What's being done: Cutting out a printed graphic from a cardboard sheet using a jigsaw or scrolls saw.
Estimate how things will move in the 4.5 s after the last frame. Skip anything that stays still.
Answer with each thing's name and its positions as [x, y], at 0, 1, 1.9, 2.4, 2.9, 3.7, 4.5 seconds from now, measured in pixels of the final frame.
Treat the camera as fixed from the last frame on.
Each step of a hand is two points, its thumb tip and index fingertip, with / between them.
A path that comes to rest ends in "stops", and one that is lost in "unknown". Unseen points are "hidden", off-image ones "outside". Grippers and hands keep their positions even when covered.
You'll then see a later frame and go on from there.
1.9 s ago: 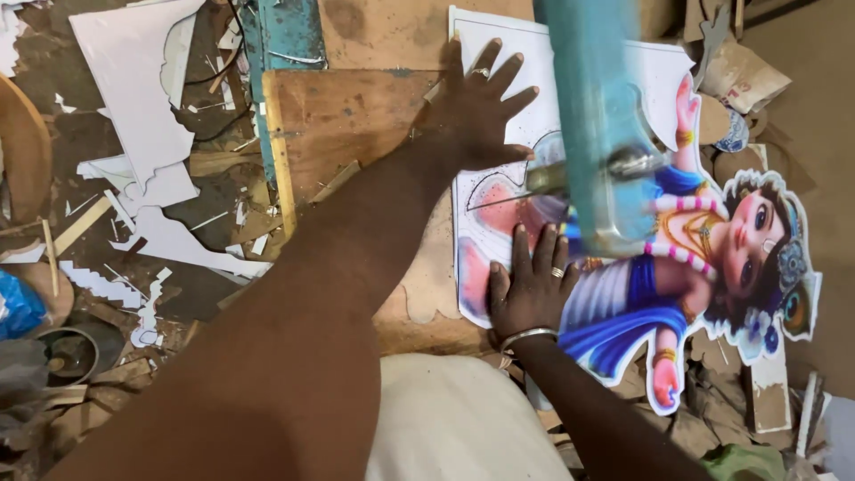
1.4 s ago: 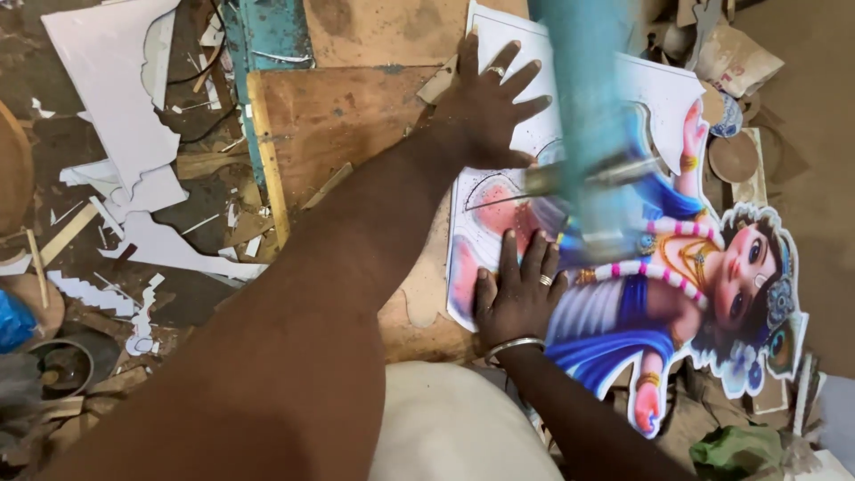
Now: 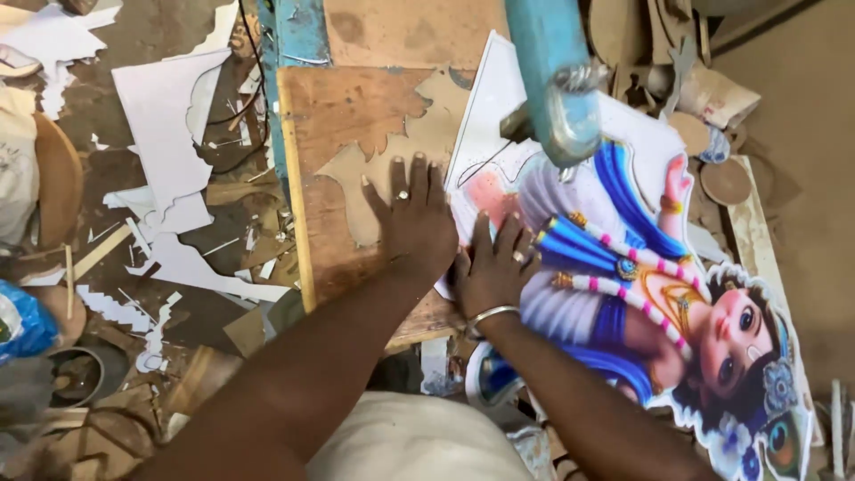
white board with printed Krishna figure: [612, 274] [601, 255] [594, 281] [587, 290] [581, 293] [569, 309] [558, 323]
left hand: [444, 210]/[431, 167] [453, 216]/[430, 170] [451, 196]/[443, 159] [453, 193]/[447, 156] [453, 190]/[449, 154] [454, 187]/[455, 151] [452, 187]/[457, 153]
right hand: [461, 254]/[482, 217] [466, 128]/[466, 89] [482, 148]/[509, 113] [492, 153]/[512, 126] [494, 137]/[508, 105] [497, 149]/[519, 134] [499, 166]/[515, 154]

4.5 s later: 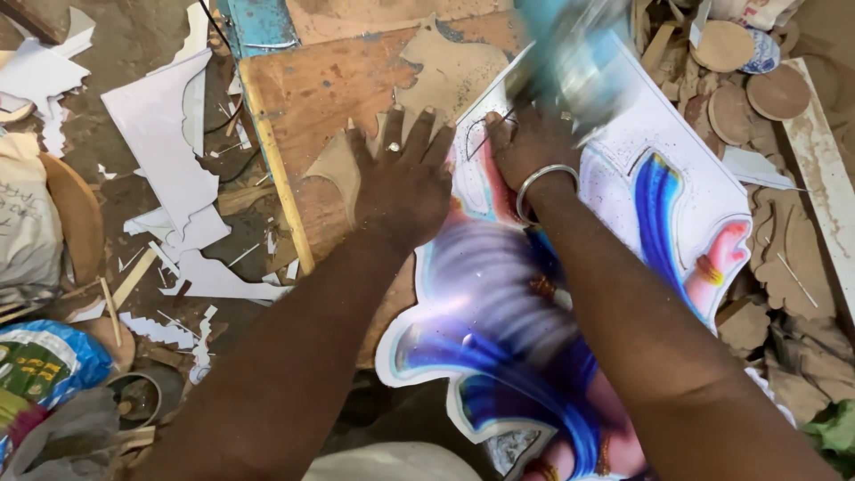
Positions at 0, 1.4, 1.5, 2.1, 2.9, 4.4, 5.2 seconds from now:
white board with printed Krishna figure: [598, 294] [591, 303] [593, 302] [595, 298] [581, 297] [588, 274] [603, 218]
left hand: [449, 168]/[447, 126] [459, 165]/[462, 120] [457, 163]/[462, 119] [456, 149]/[466, 102] [446, 138]/[459, 93] [444, 135]/[441, 81] [438, 158]/[415, 107]
right hand: [501, 126]/[518, 107] [505, 115]/[539, 88] [503, 112]/[536, 88] [506, 115]/[519, 98] [507, 92]/[524, 75] [481, 88]/[511, 67] [444, 71]/[444, 21]

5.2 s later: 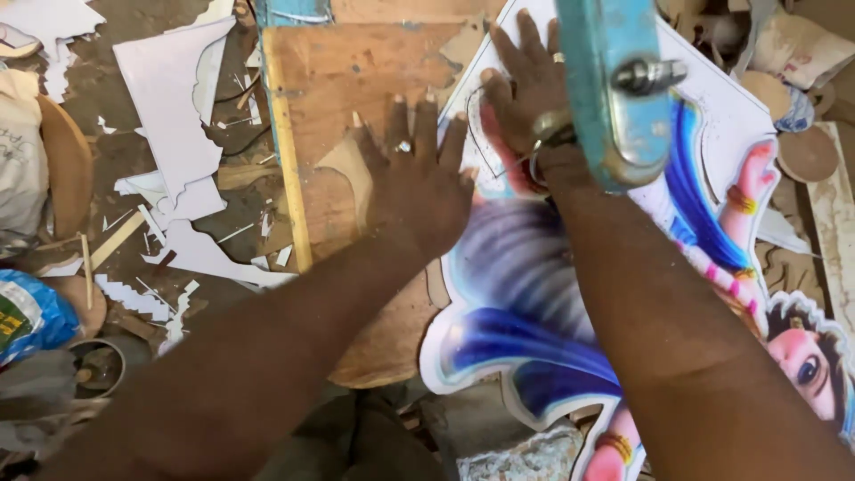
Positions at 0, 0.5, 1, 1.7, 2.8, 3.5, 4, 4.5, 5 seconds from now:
white board with printed Krishna figure: [635, 261] [638, 221] [633, 210] [636, 235] [655, 202] [653, 209] [651, 179] [588, 74] outside
left hand: [470, 171]/[455, 113] [469, 186]/[453, 124] [469, 187]/[457, 129] [468, 188]/[465, 128] [465, 199]/[453, 141] [503, 133]/[514, 78] [489, 125]/[500, 74] [446, 138]/[446, 85] [433, 161]/[420, 103]
right hand: [490, 80]/[499, 28] [471, 82]/[473, 31] [469, 87]/[468, 30] [477, 79]/[483, 29] [494, 146]/[504, 101] [457, 310]/[489, 243] [483, 314]/[494, 251] [540, 279]/[520, 219] [553, 219]/[535, 168]

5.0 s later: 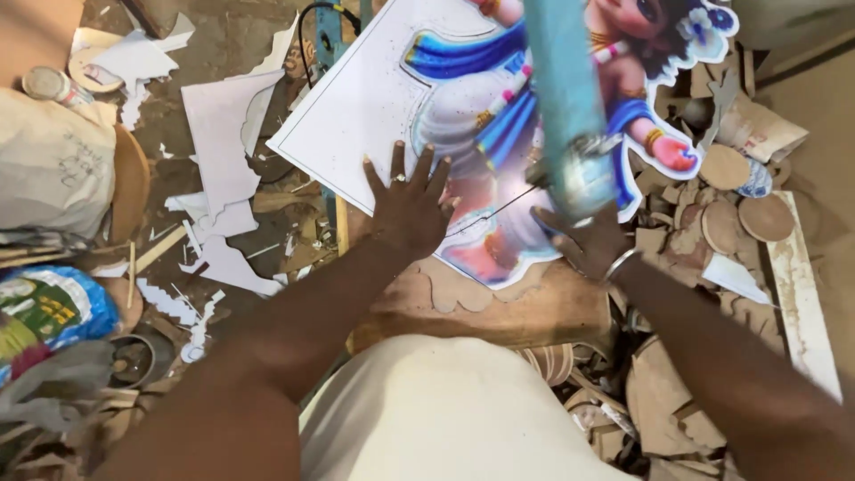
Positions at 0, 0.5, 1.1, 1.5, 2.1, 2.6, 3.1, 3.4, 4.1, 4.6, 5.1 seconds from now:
white board with printed Krishna figure: [521, 94] [533, 109] [518, 90] [508, 85] [503, 69] [506, 70] [501, 70] [502, 69] [499, 75] [503, 92] [495, 63]
left hand: [453, 202]/[445, 159] [442, 236]/[452, 185] [441, 266]/[449, 192] [438, 277]/[448, 201] [385, 146]/[342, 91] [347, 96]/[307, 89] [343, 97]/[336, 99] [354, 84]/[331, 64] outside [422, 12]/outside [447, 160]/[450, 105]
right hand: [544, 256]/[530, 215] [517, 235]/[532, 201] [521, 227]/[528, 189] [520, 220]/[521, 184] [519, 212]/[519, 174] [519, 207]/[520, 170] [517, 212]/[516, 178] [517, 211]/[516, 176] unknown

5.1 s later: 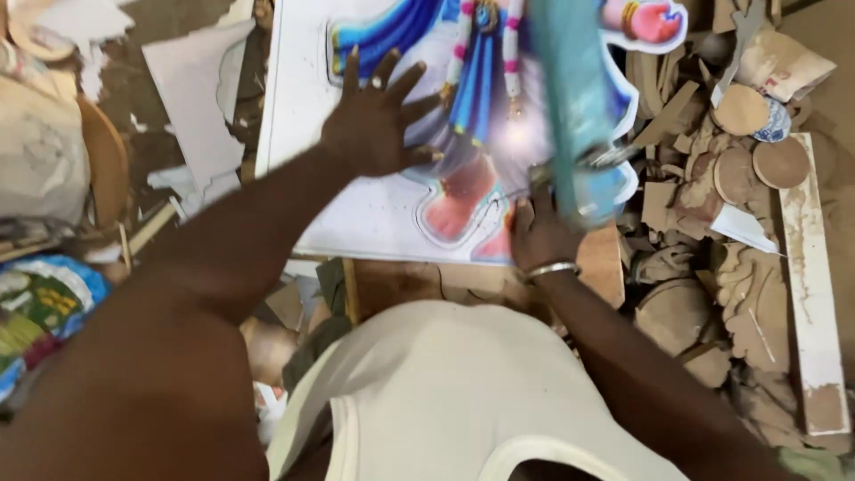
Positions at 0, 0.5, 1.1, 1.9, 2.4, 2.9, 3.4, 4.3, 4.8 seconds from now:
white board with printed Krishna figure: [481, 47] [477, 62] [452, 65] [427, 68] [423, 77] [412, 72] [409, 118] [395, 117] [385, 109]
left hand: [435, 158]/[435, 96] [433, 172]/[431, 106] [431, 188]/[420, 122] [435, 204]/[410, 136] [440, 216]/[412, 141] [444, 214]/[409, 147] [433, 214]/[394, 149] [434, 215]/[391, 154] [434, 212]/[388, 154]
right hand: [523, 205]/[540, 175] [521, 207]/[538, 168] [520, 202]/[527, 161] [520, 179]/[513, 146] [519, 169]/[512, 133] [522, 163]/[511, 126] [506, 157]/[490, 124] [501, 151]/[483, 117] [497, 146]/[478, 111]

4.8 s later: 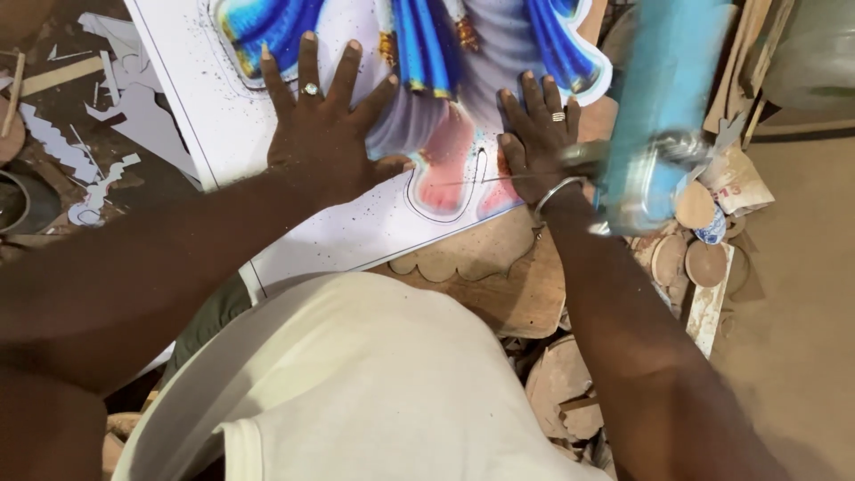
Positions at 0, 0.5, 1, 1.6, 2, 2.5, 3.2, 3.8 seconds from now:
white board with printed Krishna figure: [414, 27] [414, 18] [417, 29] [412, 32] [413, 28] [414, 24] [412, 23] [408, 3]
left hand: [408, 166]/[393, 77] [409, 164]/[394, 76] [412, 162]/[394, 74] [411, 159]/[394, 73] [412, 157]/[394, 70] [412, 155]/[396, 68] [410, 153]/[396, 67] [316, 139]/[249, 57]
right hand: [505, 139]/[505, 93] [506, 131]/[506, 89] [509, 130]/[508, 87] [505, 130]/[508, 85] [507, 129]/[509, 83] [510, 124]/[511, 81] [509, 127]/[513, 81] [512, 126]/[518, 82]

